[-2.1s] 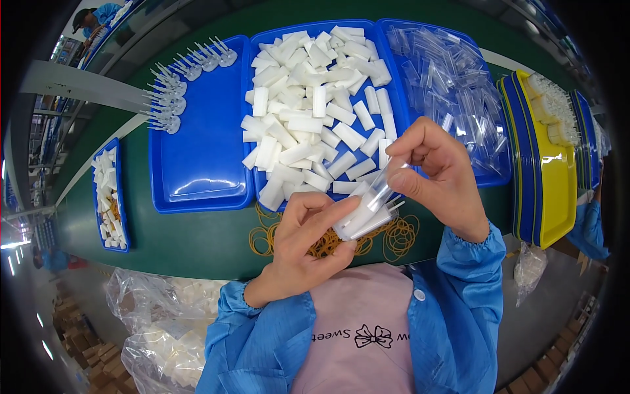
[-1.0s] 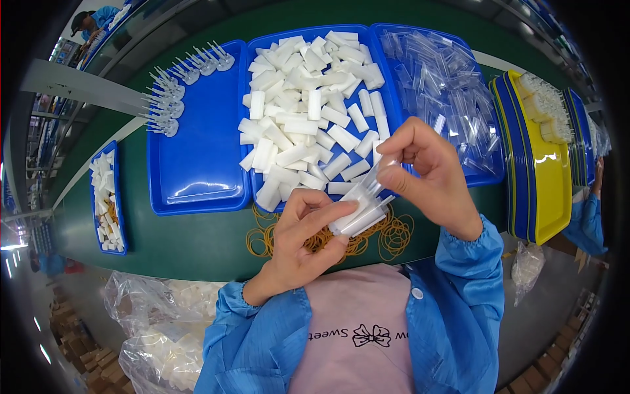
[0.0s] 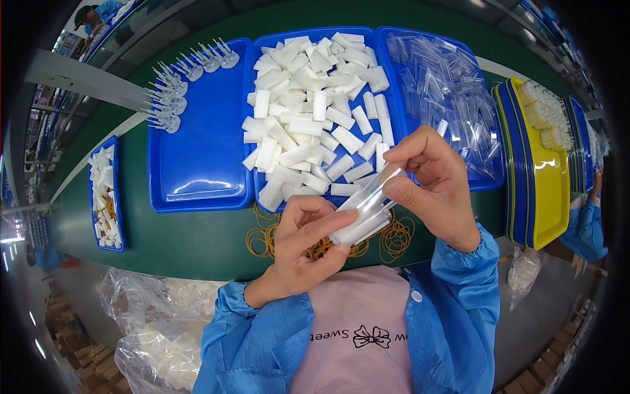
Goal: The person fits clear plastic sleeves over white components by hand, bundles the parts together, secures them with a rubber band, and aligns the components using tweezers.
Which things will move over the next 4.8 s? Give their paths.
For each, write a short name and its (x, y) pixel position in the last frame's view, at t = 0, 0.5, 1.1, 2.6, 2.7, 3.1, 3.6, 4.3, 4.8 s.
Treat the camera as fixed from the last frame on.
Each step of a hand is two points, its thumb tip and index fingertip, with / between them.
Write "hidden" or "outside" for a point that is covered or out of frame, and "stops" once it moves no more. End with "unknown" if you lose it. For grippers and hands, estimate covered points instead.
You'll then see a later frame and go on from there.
pronged holder with white components: (361, 219) (355, 198) (343, 196) (335, 196) (337, 195) (347, 200) (358, 212) (358, 212) (366, 218)
clear plastic sleeve: (378, 187) (382, 172) (383, 186) hidden hidden hidden hidden hidden hidden
clear plastic sleeve: hidden hidden hidden hidden hidden (439, 145) (415, 171) (405, 189) (412, 209)
left hand: (343, 250)/(350, 216) (341, 228)/(334, 186) (324, 219)/(314, 185) (314, 220)/(301, 189) (312, 218)/(306, 190) (323, 223)/(311, 179) (342, 243)/(326, 202) (348, 244)/(342, 193) (351, 246)/(359, 202)
right hand: (383, 189)/(389, 159) (384, 182)/(395, 152) (397, 178)/(400, 167) (436, 137)/(444, 114) (439, 136)/(448, 111) (442, 153)/(448, 119) (421, 178)/(424, 138) (411, 205)/(417, 162) (416, 223)/(430, 187)

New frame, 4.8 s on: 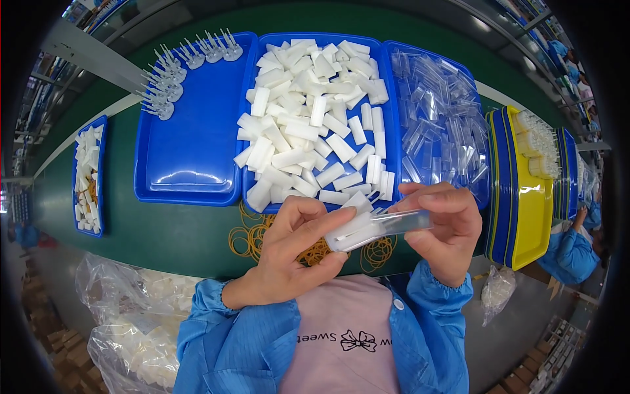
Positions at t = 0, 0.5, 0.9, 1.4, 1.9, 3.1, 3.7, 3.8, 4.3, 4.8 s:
pronged holder with white components: (354, 228) (360, 233) (355, 231) (349, 215) (345, 209) (348, 214) (345, 209) (347, 209) (355, 217) (355, 216)
clear plastic sleeve: (402, 223) (399, 220) (397, 216) (399, 212) (392, 210) (359, 224) hidden hidden hidden hidden
clear plastic sleeve: hidden hidden hidden hidden hidden hidden (423, 182) (435, 179) (409, 198) (398, 206)
left hand: (336, 254)/(350, 211) (337, 263)/(354, 225) (333, 257)/(350, 218) (332, 241)/(322, 193) (320, 232)/(318, 194) (330, 240)/(321, 208) (320, 230)/(313, 198) (321, 230)/(314, 198) (334, 245)/(326, 209) (336, 244)/(327, 216)
right hand: (404, 236)/(421, 203) (398, 238)/(408, 197) (412, 223)/(411, 190) (414, 215)/(418, 188) (406, 216)/(413, 197) (374, 232)/(381, 220) (416, 183)/(422, 171) (429, 180)/(436, 167) (424, 190)/(416, 174) (412, 197)/(410, 174)

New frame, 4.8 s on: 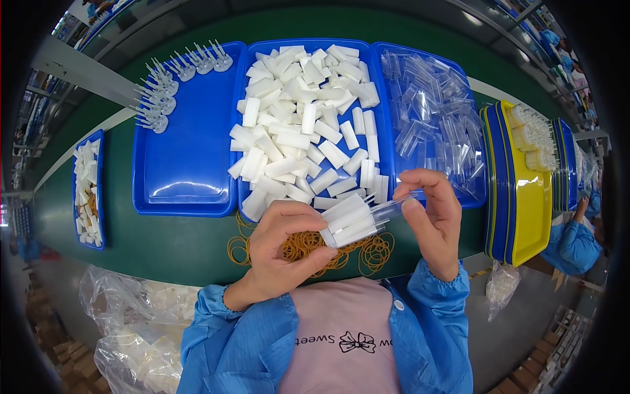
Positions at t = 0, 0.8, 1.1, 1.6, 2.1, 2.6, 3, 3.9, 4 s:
pronged holder with white components: (349, 222) (354, 228) (354, 229) (349, 220) (351, 213) (339, 212) (347, 226) (345, 220) (346, 213)
clear plastic sleeve: (392, 210) (385, 214) (382, 216) (382, 212) (396, 203) (384, 212) (371, 227) (352, 230) hidden
left hand: (331, 250)/(321, 223) (335, 255)/(347, 222) (336, 253)/(350, 223) (330, 244)/(345, 219) (332, 233)/(322, 193) (315, 230)/(310, 191) (327, 248)/(321, 210) (326, 244)/(321, 209) (324, 237)/(317, 203)
right hand: (405, 201)/(403, 177) (398, 208)/(407, 192) (396, 213)/(404, 194) (391, 213)/(398, 192) (395, 209)/(411, 186) (396, 215)/(405, 202) (386, 235)/(397, 224) (373, 228)/(379, 218) (389, 204)/(389, 190)

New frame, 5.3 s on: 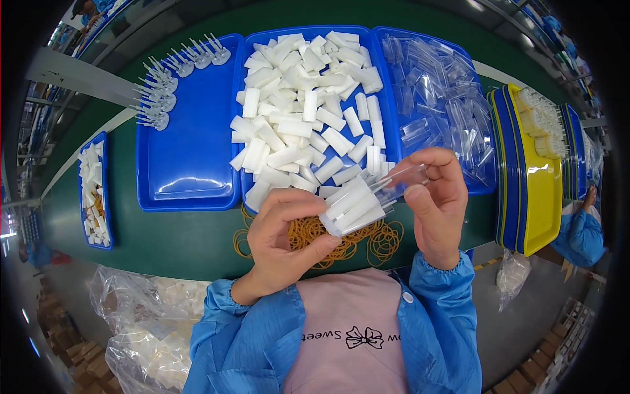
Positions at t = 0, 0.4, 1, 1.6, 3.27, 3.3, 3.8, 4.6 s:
pronged holder with white components: (351, 208) (361, 210) (362, 211) (370, 233) (327, 235) (326, 235) (295, 219) (347, 254)
clear plastic sleeve: (402, 181) (392, 184) (391, 194) (377, 211) hidden hidden hidden hidden
left hand: (335, 239)/(324, 201) (346, 244)/(353, 203) (345, 243)/(357, 207) (351, 227)/(358, 184) (291, 218)/(347, 222) (291, 219)/(346, 222) (283, 218)/(338, 186) (365, 267)/(370, 229)
right hand: (407, 189)/(414, 153) (405, 193)/(415, 156) (402, 203)/(408, 164) (389, 222)/(385, 184) (331, 266)/(320, 206) (331, 267)/(318, 207) (367, 241)/(377, 179) (372, 233)/(378, 225)

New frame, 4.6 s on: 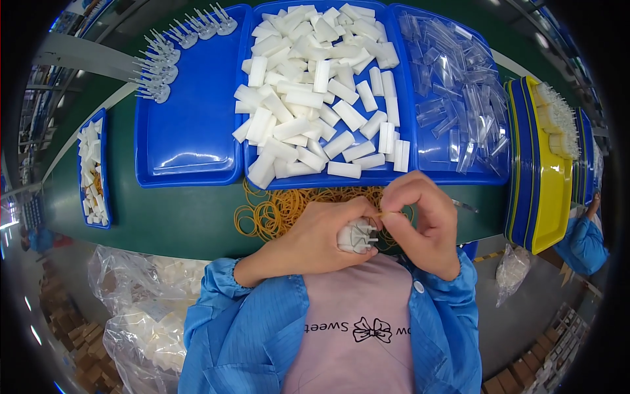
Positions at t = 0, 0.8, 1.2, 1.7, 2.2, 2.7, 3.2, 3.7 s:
pronged holder with white components: (355, 236) (310, 207) (286, 212) (296, 202) (346, 231) (318, 218) (363, 225) (342, 219)
yellow rubber band: (379, 215) (351, 233) (366, 253) (354, 224) (363, 204) (318, 231) (344, 227) (340, 229)
left hand: (374, 251)/(381, 211) (346, 237)/(356, 184) (316, 254)/(316, 201) (258, 206)/(307, 180) (344, 276)/(332, 157) (289, 151)/(372, 172) (328, 206)/(370, 162) (309, 169)/(376, 186)
right hand: (384, 214)/(391, 207) (363, 245)/(362, 233) (458, 291)/(441, 297) (424, 249)/(444, 203) (346, 248)/(340, 204) (360, 251)/(369, 181) (354, 246)/(360, 198) (451, 210)/(454, 200)

